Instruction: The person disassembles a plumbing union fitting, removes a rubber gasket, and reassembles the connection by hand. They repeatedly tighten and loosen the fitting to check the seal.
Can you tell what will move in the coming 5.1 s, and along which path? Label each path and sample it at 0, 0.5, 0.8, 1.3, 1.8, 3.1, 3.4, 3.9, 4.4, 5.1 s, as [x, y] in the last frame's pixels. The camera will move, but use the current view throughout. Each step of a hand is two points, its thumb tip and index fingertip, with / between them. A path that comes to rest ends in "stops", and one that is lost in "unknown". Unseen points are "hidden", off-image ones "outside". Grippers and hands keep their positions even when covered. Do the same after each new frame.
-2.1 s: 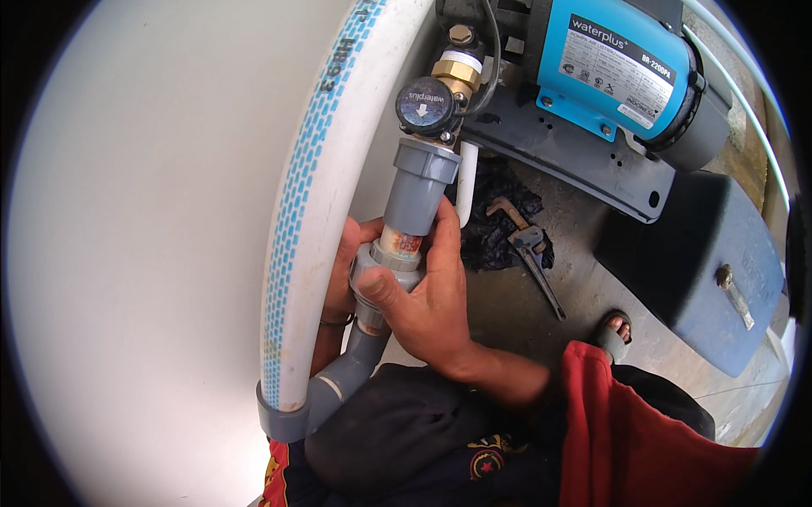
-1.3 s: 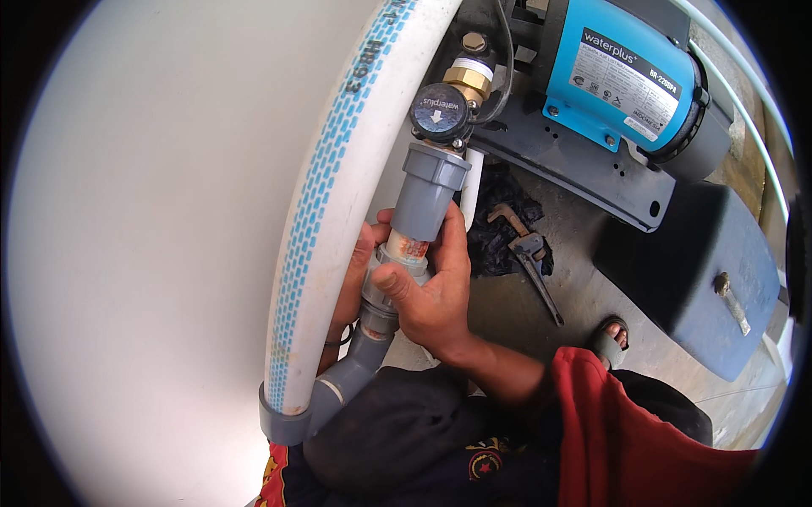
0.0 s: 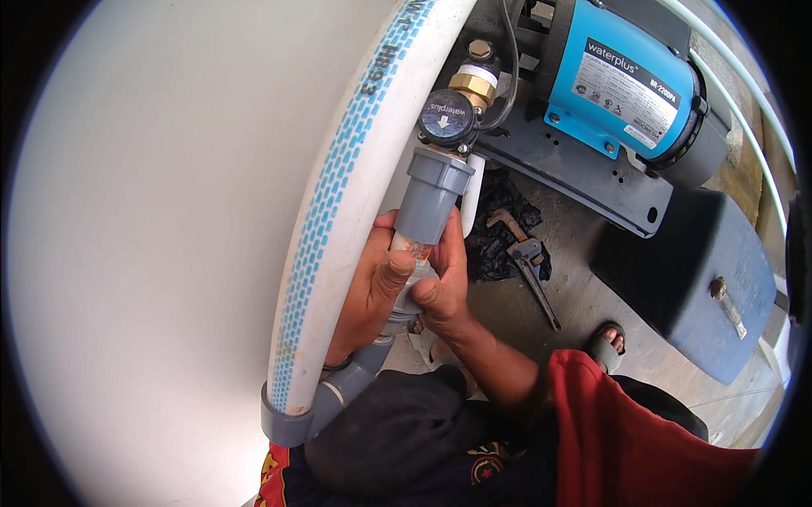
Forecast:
gray ribbed union nut: [409, 293] [402, 285] [398, 285] [391, 285] [397, 285] [415, 231] [419, 224] stops
gray PVC elbow pipe with threaded union end: [376, 351] [376, 351] [376, 351] [376, 351] [376, 351] [391, 341] [380, 350] [384, 368] [393, 380] [394, 392]
left hand: [409, 272]/[411, 246] [383, 275]/[397, 231] [339, 241]/[395, 231] [348, 253]/[392, 236] [368, 268]/[392, 234] [352, 293]/[395, 275] [331, 312]/[378, 280] [351, 340]/[386, 303] [351, 360]/[378, 305] [350, 379]/[352, 308]
right hand: [411, 284]/[413, 186] [410, 289]/[417, 195] [469, 253]/[422, 199] [433, 284]/[413, 204] [450, 289]/[412, 206] [420, 230]/[418, 181] [429, 215]/[421, 171] [477, 250]/[488, 185] [411, 379]/[411, 321] [434, 350]/[455, 313]

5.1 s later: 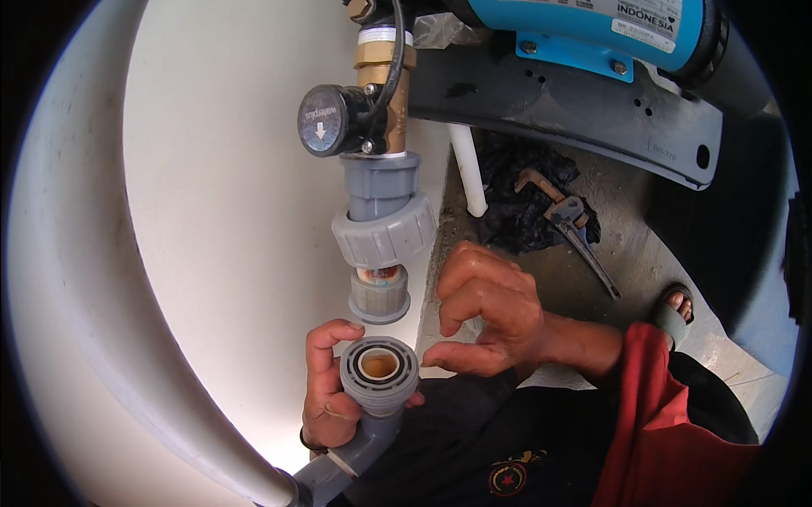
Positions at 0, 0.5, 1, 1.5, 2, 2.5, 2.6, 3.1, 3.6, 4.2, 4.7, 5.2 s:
gray PVC elbow pipe with threaded union end: [379, 414] [378, 417] [375, 419] [365, 432] [350, 449] [339, 465] [332, 473] [317, 486] [287, 500] [302, 497] [318, 484] [334, 473]
left hand: [325, 408]/[351, 324] [327, 403]/[345, 308] [329, 362]/[337, 320] [301, 404]/[319, 330] [295, 461]/[360, 359] [276, 460]/[341, 374] [272, 452]/[333, 390] [268, 466]/[316, 402] [233, 474]/[290, 410] [220, 452]/[285, 366] [257, 452]/[290, 350] [272, 449]/[313, 334]
right hand: [422, 370]/[447, 325] [490, 283]/[469, 241] [430, 388]/[386, 330] [460, 416]/[417, 377] [439, 391]/[427, 351] [395, 432]/[368, 368] [383, 445]/[355, 376] [365, 461]/[347, 397] [338, 470]/[326, 391] [343, 474]/[315, 401] [357, 470]/[339, 414] [370, 440]/[375, 398]

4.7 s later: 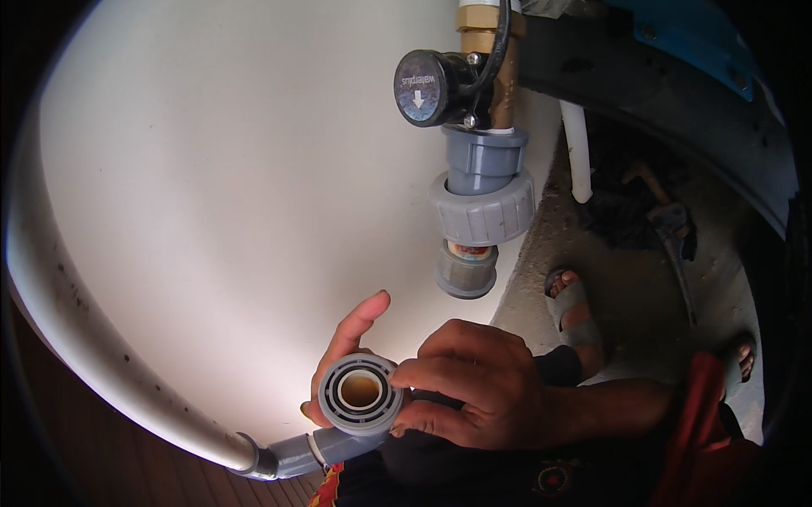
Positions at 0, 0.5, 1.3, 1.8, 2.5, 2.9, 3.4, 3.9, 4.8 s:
gray ribbed union nut: [483, 213] [483, 213] [483, 213] [485, 207] [509, 239] [514, 254] [515, 263] [515, 261] [515, 271]
gray PVC elbow pipe with threaded union end: [355, 433] [372, 429] [448, 355] [465, 335] [492, 313] [512, 309] hidden hidden hidden
left hand: [308, 395]/[367, 301] [322, 397]/[393, 290] [418, 344]/[472, 267] [441, 320]/[492, 279] [444, 285]/[498, 244] [489, 311]/[498, 270] unknown
right hand: [395, 433]/[396, 378] [418, 408]/[435, 372] [544, 225]/[562, 191] [499, 256]/[510, 140] [503, 244]/[502, 181] [501, 260]/[500, 192] [507, 278]/[501, 200] [507, 274]/[502, 198] [503, 286]/[503, 199]

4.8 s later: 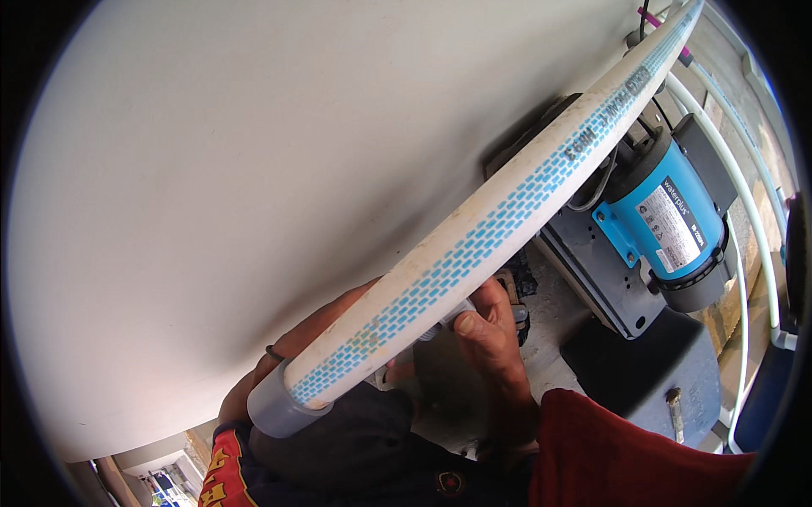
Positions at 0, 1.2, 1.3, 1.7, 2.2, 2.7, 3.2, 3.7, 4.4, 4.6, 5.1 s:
gray ribbed union nut: [455, 313] hidden hidden [416, 270] [420, 274] [428, 267] [428, 268] [424, 272] stops
right hand: [460, 321]/[445, 256] [461, 332]/[436, 259] [467, 332]/[435, 263] [461, 327]/[431, 248] [447, 328]/[441, 260] [469, 318]/[448, 245] [471, 323]/[442, 251] [468, 328]/[442, 248] [456, 326]/[442, 253] [466, 326]/[441, 250] [442, 334]/[441, 256]

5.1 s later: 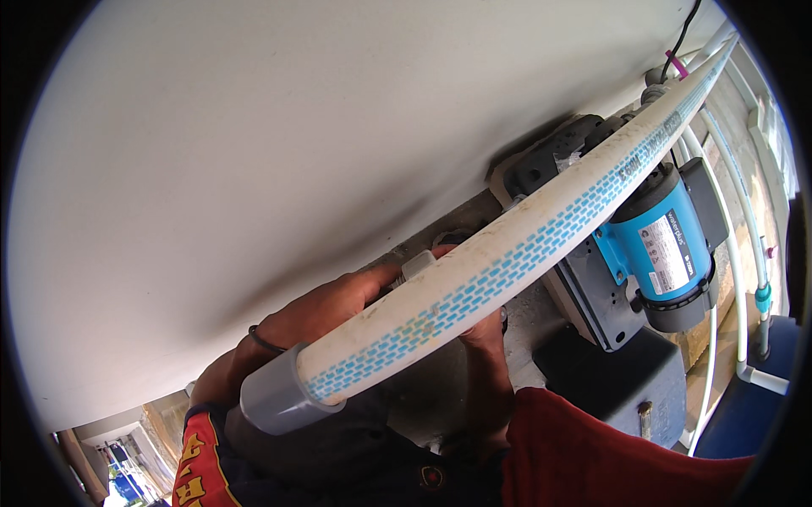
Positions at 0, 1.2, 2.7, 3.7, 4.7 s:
left hand: [404, 328]/[418, 295] [407, 330]/[424, 277] [418, 331]/[424, 273] [409, 322]/[424, 278] [404, 331]/[421, 282]
right hand: [437, 327]/[438, 249] [457, 318]/[435, 249] [455, 300]/[428, 244] [447, 308]/[434, 254] [442, 312]/[423, 256]

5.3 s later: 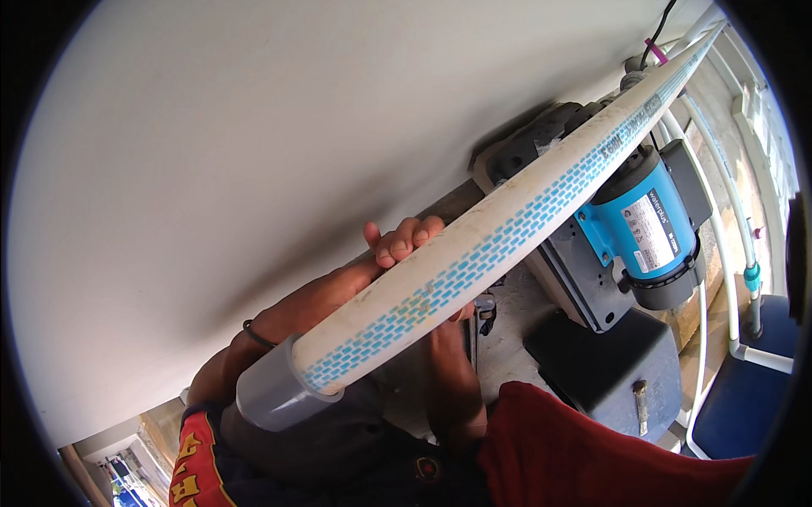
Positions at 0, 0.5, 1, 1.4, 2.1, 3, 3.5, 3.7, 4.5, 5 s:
gray ribbed union nut: [407, 252] [410, 248] [429, 264] [444, 277] [445, 292] hidden hidden hidden [412, 249] [407, 252]
gray PVC elbow pipe with threaded union end: hidden [388, 268] [384, 299] [381, 324] [418, 311] hidden hidden hidden [388, 268] hidden
left hand: [400, 316]/[412, 266] [404, 314]/[412, 261] [398, 321]/[408, 256] [400, 313]/[402, 255] [415, 313]/[413, 235] [412, 300]/[413, 236] [423, 287]/[415, 223] [416, 290]/[418, 232] [405, 319]/[408, 253] [400, 307]/[405, 261]
right hand: [461, 316]/[414, 231] [444, 303]/[419, 234] [470, 289]/[430, 223] [465, 289]/[422, 226] [461, 294]/[420, 229] [446, 304]/[422, 238] [443, 309]/[416, 239] [434, 311]/[413, 237] [453, 264]/[418, 232] [446, 267]/[418, 238]

